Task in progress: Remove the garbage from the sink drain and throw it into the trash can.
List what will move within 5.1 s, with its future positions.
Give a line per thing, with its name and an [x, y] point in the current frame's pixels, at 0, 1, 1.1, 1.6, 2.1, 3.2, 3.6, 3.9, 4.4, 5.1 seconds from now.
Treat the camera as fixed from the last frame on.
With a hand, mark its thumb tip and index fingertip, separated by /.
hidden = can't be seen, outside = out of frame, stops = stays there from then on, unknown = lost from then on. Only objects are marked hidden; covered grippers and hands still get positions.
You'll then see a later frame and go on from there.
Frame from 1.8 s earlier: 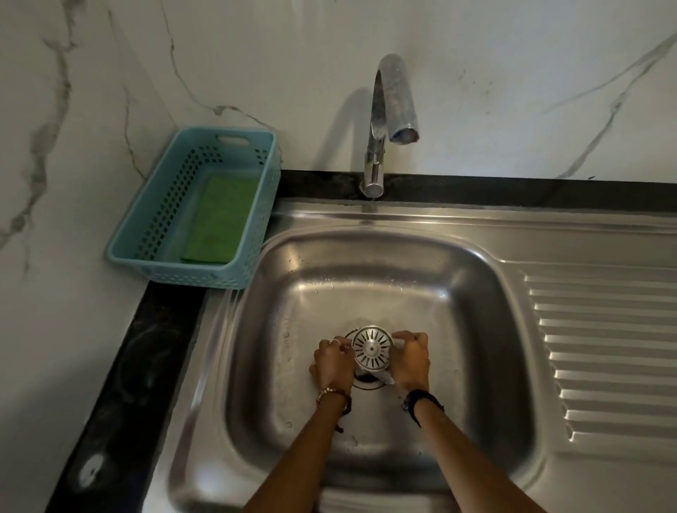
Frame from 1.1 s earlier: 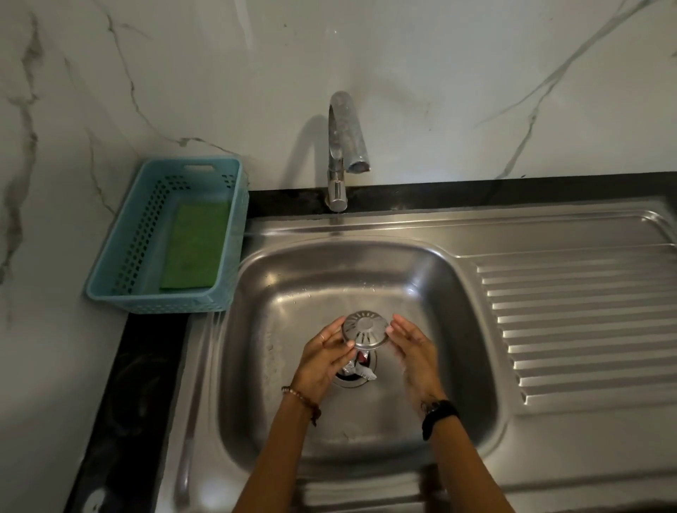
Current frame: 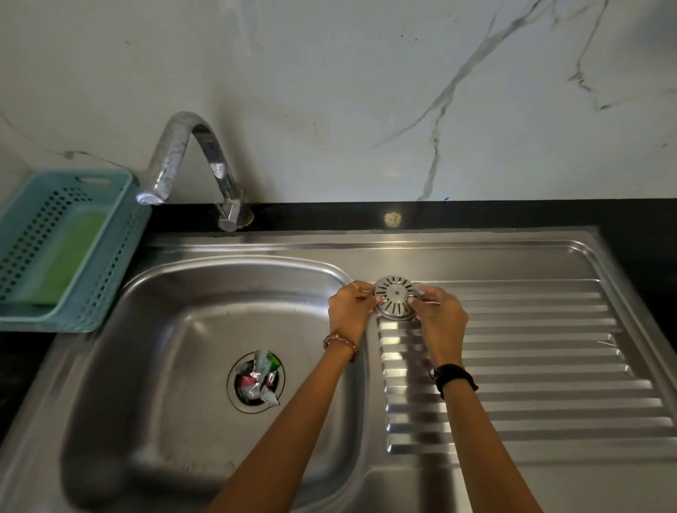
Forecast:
white and green wrapper: [261, 366] [258, 371] [258, 361] [186, 390] outside outside outside outside hidden hidden
crumpled red and silver wrapper: [248, 383] [239, 379] [235, 375] [120, 432] outside outside outside outside hidden hidden
small green wrapper piece: hidden hidden hidden hidden hidden hidden hidden hidden [229, 396] [252, 378]
pink and yellow wrapper piece: [272, 379] [272, 379] [272, 379] [272, 379] [272, 379] [272, 379] [272, 379] [272, 379] [272, 379] [278, 357]
left hand: [379, 297]/[372, 290] [242, 372]/[239, 374] [236, 371]/[234, 378] [136, 428]/[124, 438] outside outside outside outside [213, 384]/[220, 385] [245, 380]/[243, 379]
right hand: [414, 297]/[422, 285] [272, 357]/[275, 359] [269, 351]/[273, 353] [210, 387]/[204, 399] outside outside outside outside [269, 378]/[265, 379] [269, 357]/[278, 365]

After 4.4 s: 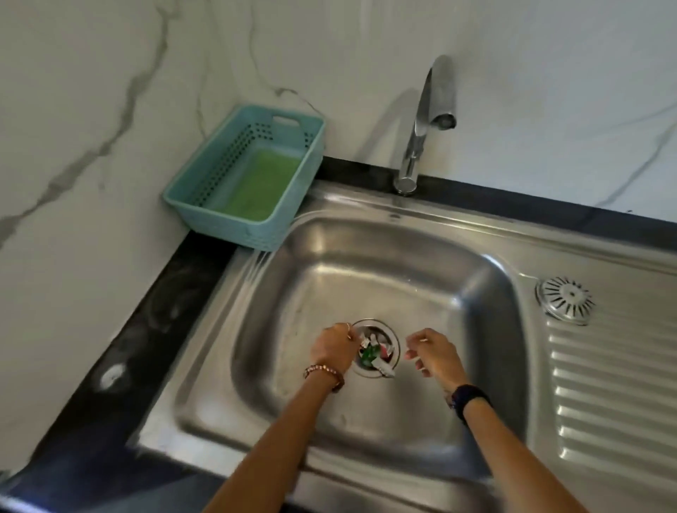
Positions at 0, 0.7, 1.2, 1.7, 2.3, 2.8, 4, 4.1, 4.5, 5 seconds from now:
small green wrapper piece: [366, 349] [371, 342] [277, 381] outside outside hidden hidden hidden hidden hidden
pink and yellow wrapper piece: [385, 350] [409, 329] [302, 363] outside outside outside stops
bright green wrapper scrap: [368, 356] [368, 356] [368, 356] [368, 356] [368, 356] [368, 356] [368, 356] [371, 352] [383, 335] [350, 326]
small white wrapper scrap: hidden hidden hidden hidden hidden hidden [364, 337] [366, 339] [363, 332] [314, 336]
left hand: [356, 333]/[356, 337] [366, 341]/[361, 340] [272, 382]/[276, 394] outside outside outside [361, 326]/[362, 321] [361, 330]/[364, 324] [363, 325]/[355, 329] [312, 334]/[315, 347]
right hand: [410, 343]/[406, 343] [401, 324]/[410, 335] [303, 368]/[298, 379] outside outside outside [388, 331]/[390, 333] [378, 339]/[382, 332] [382, 334]/[385, 336] [338, 335]/[337, 342]

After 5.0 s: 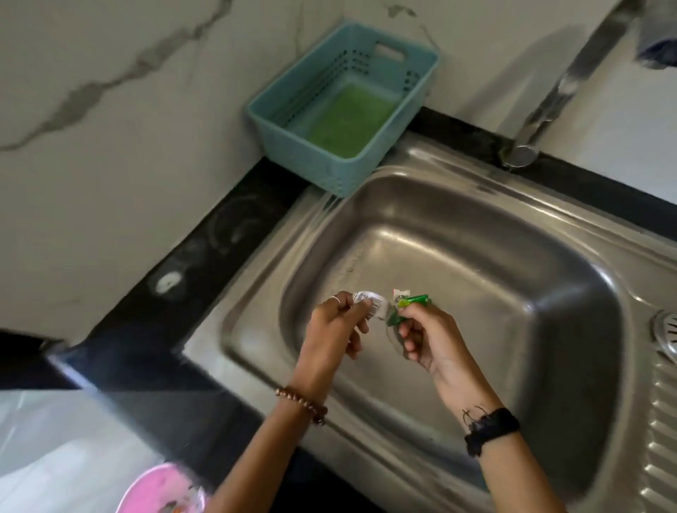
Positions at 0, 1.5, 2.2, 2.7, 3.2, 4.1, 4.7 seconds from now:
bright green wrapper scrap: [408, 303] outside stops
small white wrapper scrap: [370, 303] outside hidden hidden hidden hidden hidden
white and pink wrapper strip: [420, 346] [420, 346] [420, 346] [420, 346] [367, 377] outside outside
left hand: [368, 300]/[370, 314] outside outside [395, 340]/[405, 355] [403, 327]/[402, 329] [115, 497]/[136, 497] outside
right hand: [396, 308]/[395, 316] outside outside [428, 313]/[419, 323] [424, 326]/[428, 329] outside outside

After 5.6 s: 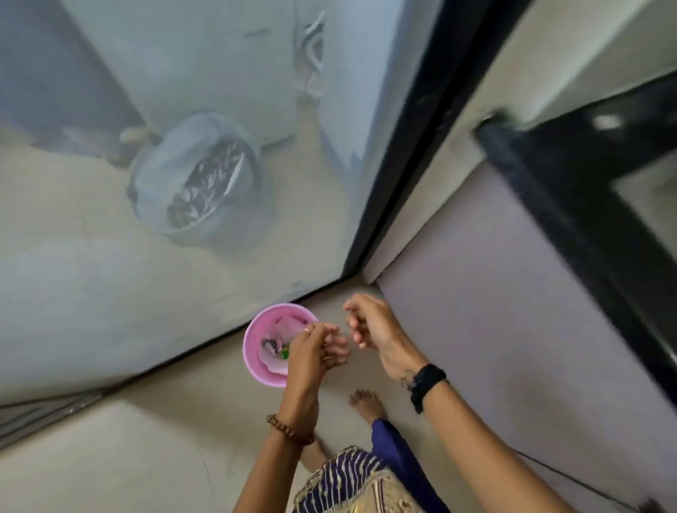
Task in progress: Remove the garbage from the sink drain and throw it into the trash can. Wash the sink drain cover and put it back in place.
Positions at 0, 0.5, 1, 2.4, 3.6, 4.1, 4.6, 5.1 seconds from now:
left hand: [328, 327]/[341, 332] outside outside outside outside outside outside outside
right hand: [347, 304]/[347, 311] outside outside outside outside outside outside outside

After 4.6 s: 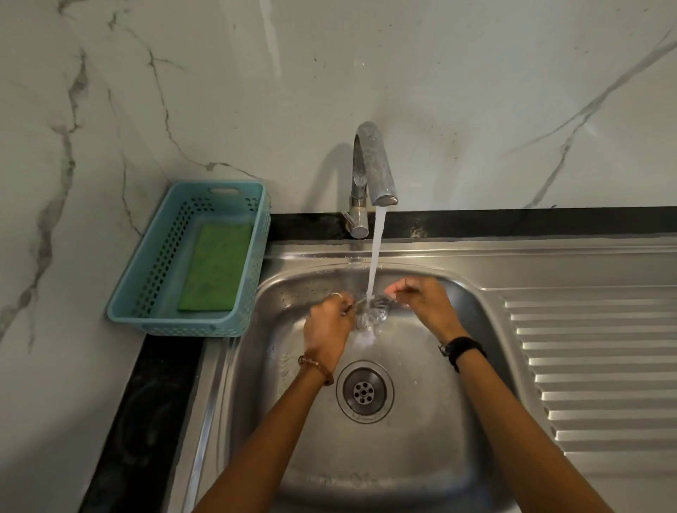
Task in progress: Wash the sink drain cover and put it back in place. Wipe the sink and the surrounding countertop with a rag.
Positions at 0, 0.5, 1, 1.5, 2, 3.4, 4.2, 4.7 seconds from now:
round slotted steel drain cover: [371, 309] [369, 312] [365, 306] [361, 335] [367, 358] [359, 393] [362, 399] [362, 399]
green cleaning rag: [215, 267] [215, 267] [215, 267] [215, 267] [215, 267] [215, 267] [203, 274] [219, 244]
left hand: [351, 304]/[351, 304] [362, 326]/[355, 320] [353, 314]/[349, 310] [346, 331]/[349, 326] [351, 388]/[340, 337] [334, 408]/[340, 387] [196, 316]/[168, 295] [199, 315]/[170, 287]
right hand: [393, 293]/[385, 291] [335, 201]/[341, 209] [333, 213]/[329, 217] [366, 337]/[360, 321] [382, 369]/[375, 354] [364, 389]/[365, 379] [203, 267]/[205, 261] [198, 275]/[211, 274]

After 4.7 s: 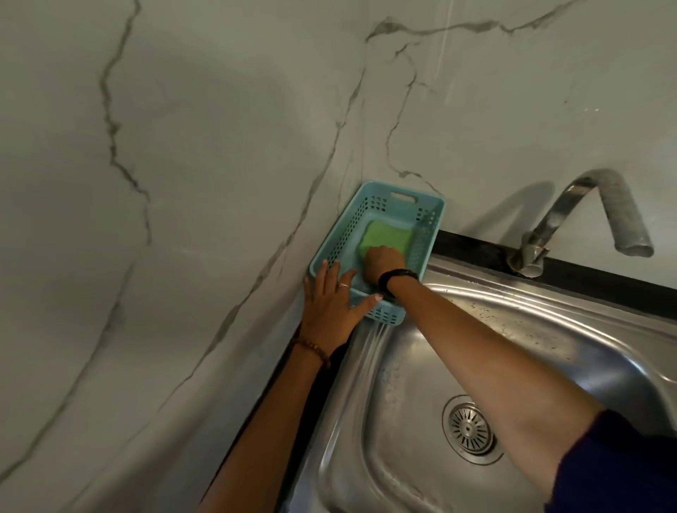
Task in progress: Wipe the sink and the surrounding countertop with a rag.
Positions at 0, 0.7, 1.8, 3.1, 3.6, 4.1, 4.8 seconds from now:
green cleaning rag: [383, 241] [471, 355] [498, 387] [537, 377] [519, 381] [477, 294] [426, 295]
left hand: [375, 296]/[353, 264] [471, 330]/[477, 307] [479, 342]/[501, 361] [486, 355]/[494, 361] [483, 329]/[474, 329] [421, 280]/[398, 291] [423, 275]/[400, 283]
right hand: [368, 262]/[374, 265] [505, 365]/[506, 335] [554, 380]/[510, 368] [619, 394]/[574, 372] [616, 389]/[555, 351] [480, 281]/[485, 266] [376, 312]/[384, 284]

